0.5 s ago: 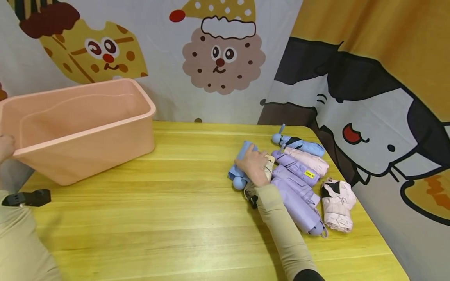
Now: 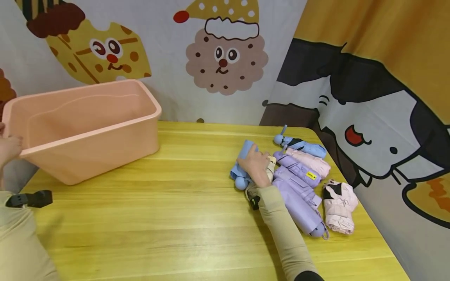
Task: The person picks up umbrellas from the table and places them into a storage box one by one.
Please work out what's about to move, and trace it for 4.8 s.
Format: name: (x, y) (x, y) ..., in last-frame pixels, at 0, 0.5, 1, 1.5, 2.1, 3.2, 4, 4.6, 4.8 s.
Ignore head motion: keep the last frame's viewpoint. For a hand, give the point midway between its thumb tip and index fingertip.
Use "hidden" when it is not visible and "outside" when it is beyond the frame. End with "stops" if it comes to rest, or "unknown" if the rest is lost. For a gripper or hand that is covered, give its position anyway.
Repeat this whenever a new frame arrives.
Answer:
pink plastic storage box: hidden hidden (117, 139) (133, 144) (151, 147) (187, 158) stops
plain blue folded umbrella: (243, 163) (243, 161) (243, 159) (246, 156) (252, 150) (270, 138) (272, 112) (233, 95) (217, 99)
right hand: (249, 152) (248, 152) (250, 147) (252, 143) (259, 137) (277, 128) (275, 102) (236, 90) (216, 96)

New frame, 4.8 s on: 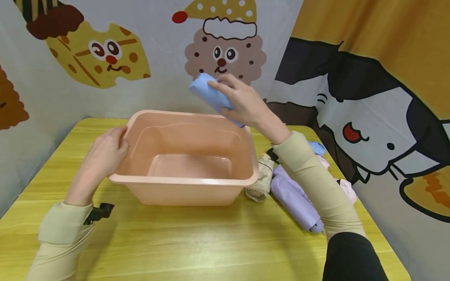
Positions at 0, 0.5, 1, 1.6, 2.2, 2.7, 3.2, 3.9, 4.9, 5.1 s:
plain blue folded umbrella: (217, 98) (188, 114) (178, 125) (172, 130) (179, 131) (177, 136) (185, 145) (204, 155) stops
right hand: (215, 95) (185, 116) (170, 132) (163, 137) (171, 135) (172, 138) (181, 132) (209, 118) (264, 167) (260, 168)

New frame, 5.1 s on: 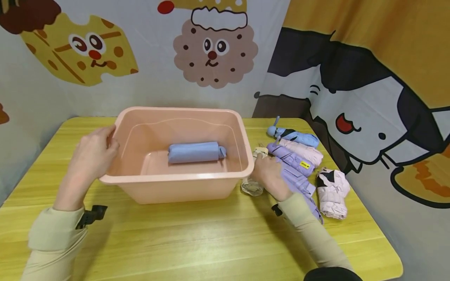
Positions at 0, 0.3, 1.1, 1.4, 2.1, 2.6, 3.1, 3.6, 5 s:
beige folded umbrella: (254, 173) (254, 171) (256, 163) (257, 157) (261, 133) (264, 118) (259, 108) (238, 97) (169, 126)
right hand: (255, 164) (250, 164) (254, 160) (256, 157) (262, 140) (267, 128) (264, 117) (244, 107) (172, 131)

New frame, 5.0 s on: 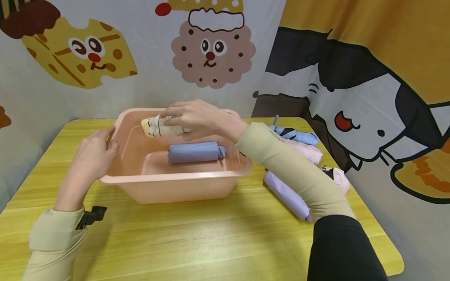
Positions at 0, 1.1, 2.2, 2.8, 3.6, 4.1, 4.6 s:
beige folded umbrella: (167, 126) (177, 143) hidden hidden hidden hidden hidden
lavender umbrella in smooth sleeve: (288, 195) (288, 195) (288, 195) (288, 195) (284, 188) (283, 178) (275, 164)
right hand: (170, 131) (182, 144) (259, 140) (272, 180) (268, 179) (268, 166) (274, 156)

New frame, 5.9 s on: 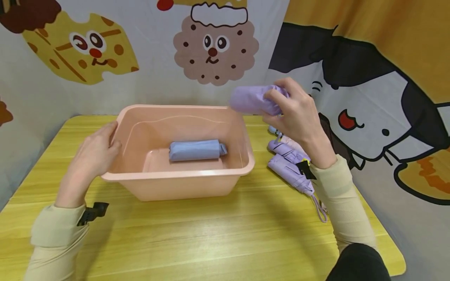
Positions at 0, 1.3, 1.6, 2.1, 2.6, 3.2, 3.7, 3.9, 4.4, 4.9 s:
lavender umbrella in smooth sleeve: (258, 101) (175, 120) (173, 135) (184, 137) (199, 161) stops
lavender folded umbrella with strap: (290, 173) (290, 173) (290, 173) (290, 173) (290, 173) (290, 173) (288, 173) (283, 174) (279, 171) (278, 162)
right hand: (268, 103) (175, 112) (168, 126) (196, 127) (223, 126) (284, 158) (289, 175) (284, 178) (283, 173) (282, 165)

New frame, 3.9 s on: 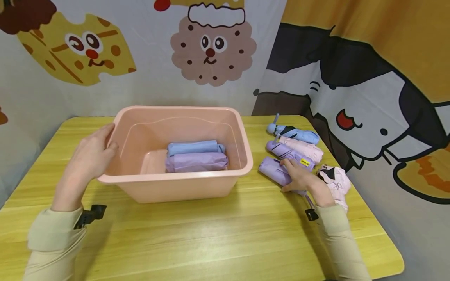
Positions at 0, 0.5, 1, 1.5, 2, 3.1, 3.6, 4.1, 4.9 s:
lavender folded umbrella with strap: (282, 174) (278, 171) (277, 162) (276, 148) (277, 135) (253, 107) (231, 94) (208, 97) (178, 117)
right hand: (283, 178) (281, 174) (280, 165) (280, 153) (284, 142) (265, 114) (240, 100) (218, 101) (185, 119)

